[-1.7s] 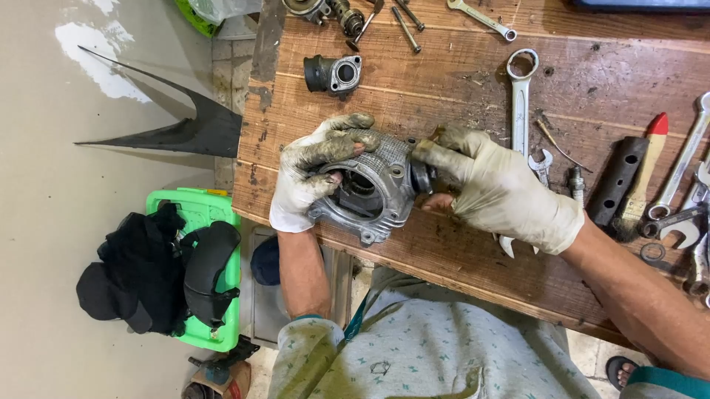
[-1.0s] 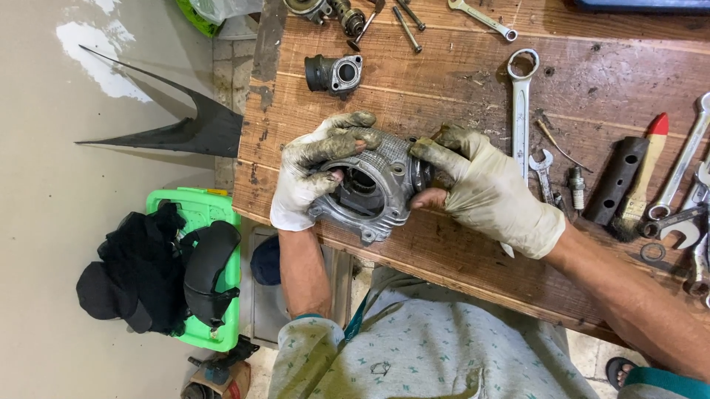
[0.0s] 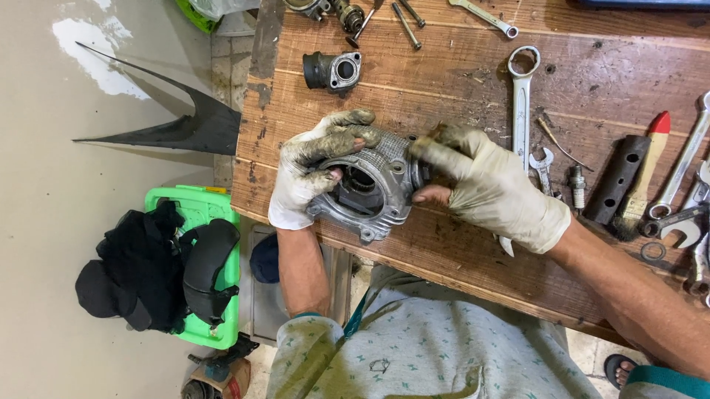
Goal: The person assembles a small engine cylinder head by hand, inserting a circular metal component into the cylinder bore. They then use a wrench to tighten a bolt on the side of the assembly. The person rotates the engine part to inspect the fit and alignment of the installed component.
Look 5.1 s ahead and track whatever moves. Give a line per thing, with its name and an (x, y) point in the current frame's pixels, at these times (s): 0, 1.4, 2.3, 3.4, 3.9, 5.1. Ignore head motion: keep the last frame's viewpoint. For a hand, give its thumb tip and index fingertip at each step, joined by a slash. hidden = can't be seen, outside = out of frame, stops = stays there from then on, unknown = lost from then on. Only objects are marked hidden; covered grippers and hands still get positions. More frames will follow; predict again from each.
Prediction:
right hand: (416, 199)/(412, 135) (434, 194)/(422, 144) (427, 201)/(411, 141) (427, 198)/(415, 142) (426, 194)/(414, 143) (420, 191)/(420, 143)

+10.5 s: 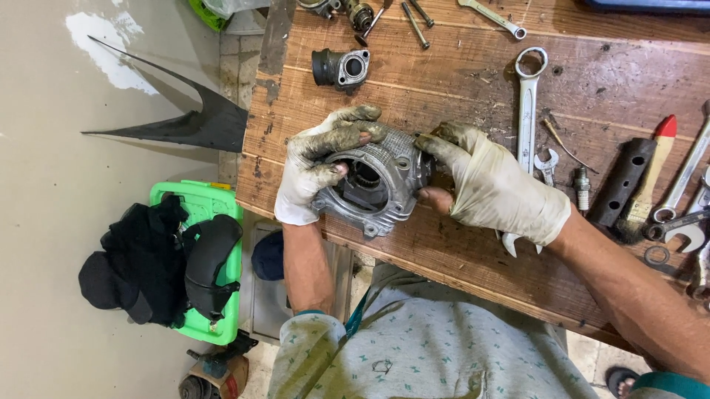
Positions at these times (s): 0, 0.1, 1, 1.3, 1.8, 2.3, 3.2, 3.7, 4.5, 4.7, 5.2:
round metal cap with hex head: (426, 168) (425, 168) (428, 165) (430, 163) (434, 167) (438, 167) (427, 174) (424, 173) (420, 185) stops
large silver combination wrench: (527, 150) (527, 150) (527, 150) (527, 150) (527, 150) (524, 156) (536, 165) (588, 159) (408, 156) (384, 150) (346, 135)
left hand: (351, 175)/(374, 138) (350, 176)/(374, 140) (354, 172)/(376, 136) (356, 169)/(379, 131) (357, 165)/(378, 128) (360, 167)/(382, 126) (346, 176)/(370, 136) (346, 173)/(369, 131) (341, 179)/(365, 137) (343, 177)/(367, 134) (348, 168)/(355, 133)
right hand: (429, 192)/(420, 141) (426, 189)/(417, 141) (423, 192)/(422, 135) (422, 191)/(423, 135) (485, 137)/(495, 109) (526, 129)/(546, 120) (501, 121)/(527, 143) (571, 135)/(562, 127) (402, 178)/(392, 152) (378, 192)/(352, 131) (343, 184)/(359, 142)

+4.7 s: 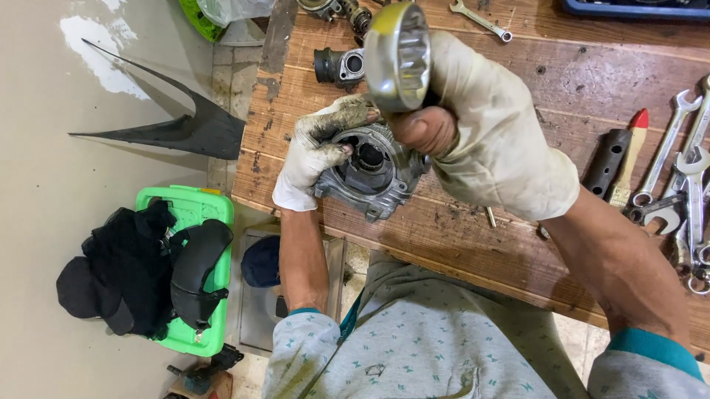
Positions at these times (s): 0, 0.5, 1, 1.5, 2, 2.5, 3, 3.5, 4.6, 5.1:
round metal cap with hex head: (423, 162) (422, 160) (422, 158) (422, 155) (425, 151) (426, 144) (427, 147) (424, 150) hidden hidden
large silver combination wrench: (405, 98) (371, 85) (368, 84) (390, 37) (401, 2) (475, 74) (509, 107) (491, 130) (485, 127) (485, 127)
left hand: (352, 151)/(373, 115) (354, 149)/(359, 118) (353, 149)/(356, 133) (353, 146)/(374, 112) (350, 144)/(380, 112) (350, 145)/(377, 109) (352, 147)/(375, 112) (352, 150)/(373, 112) (354, 145)/(343, 110) (331, 185)/(313, 151)
right hand: (405, 125)/(373, 84) (372, 118)/(378, 97) (366, 114)/(375, 97) (389, 56)/(379, 46) (400, 31)/(394, 44) (408, 10)/(414, 42) (495, 52)/(498, 53) (486, 89)/(508, 119) (405, 171)/(409, 115) (378, 143)/(379, 100)

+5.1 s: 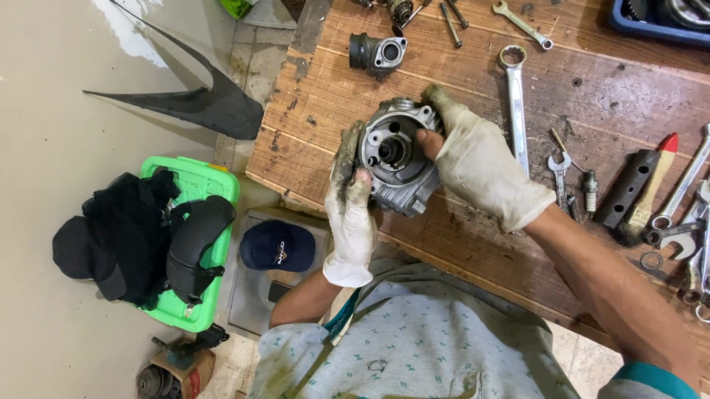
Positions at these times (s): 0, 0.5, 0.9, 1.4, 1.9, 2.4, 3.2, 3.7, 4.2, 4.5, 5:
finned metal cylinder head: (399, 155) (383, 162) (377, 168) (375, 166) (376, 165) (375, 172) (399, 164) (419, 155) (402, 153) (387, 159) (389, 130)
left hand: (364, 168)/(348, 132) (365, 194)/(328, 159) (371, 206)/(323, 167) (368, 215)/(336, 145) (390, 217)/(339, 171) (404, 218)/(349, 185) (417, 229)/(386, 188) (454, 210)/(452, 110) (424, 204)/(412, 116) (411, 199)/(370, 130) (408, 168)/(366, 89)
right hand: (415, 133)/(419, 89) (389, 127)/(373, 94) (376, 132)/(359, 107) (364, 129)/(369, 91) (414, 174)/(419, 120) (415, 194)/(409, 165) (437, 144)/(429, 125) (438, 129)/(426, 122) (408, 114)/(391, 100) (389, 123)/(377, 95) (431, 99)/(426, 87)

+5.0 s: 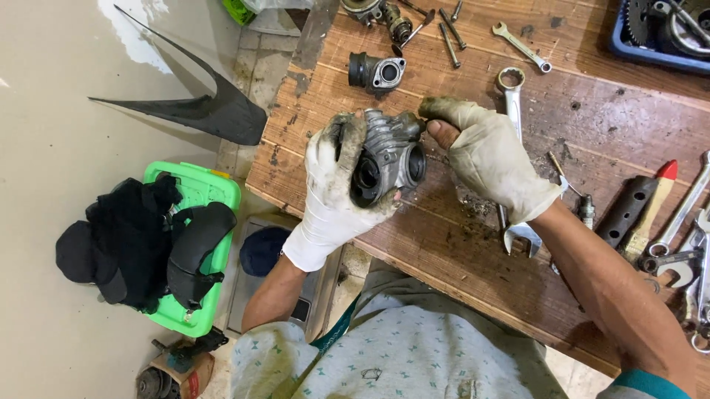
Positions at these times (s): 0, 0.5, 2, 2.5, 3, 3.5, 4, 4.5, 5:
finned metal cylinder head: (383, 158) (383, 160) (372, 148) (370, 148) (364, 149) (360, 161) (364, 161) (369, 164) (369, 164)
round metal cap with hex head: hidden outside outside outside outside (435, 125) (404, 164) stops
left hand: (401, 195)/(360, 119) (403, 195)/(350, 126) (396, 190)/(348, 120) (396, 187)/(345, 116) (386, 188)/(332, 119) (375, 199)/(317, 136) (381, 202)/(320, 137) (382, 202)/(329, 136) (385, 202)/(331, 134)
right hand: (426, 126)/(421, 113) (439, 47)/(434, 33) outside outside outside (424, 143)/(444, 92) (398, 191)/(425, 144) (396, 195)/(396, 130) (394, 189)/(387, 129)

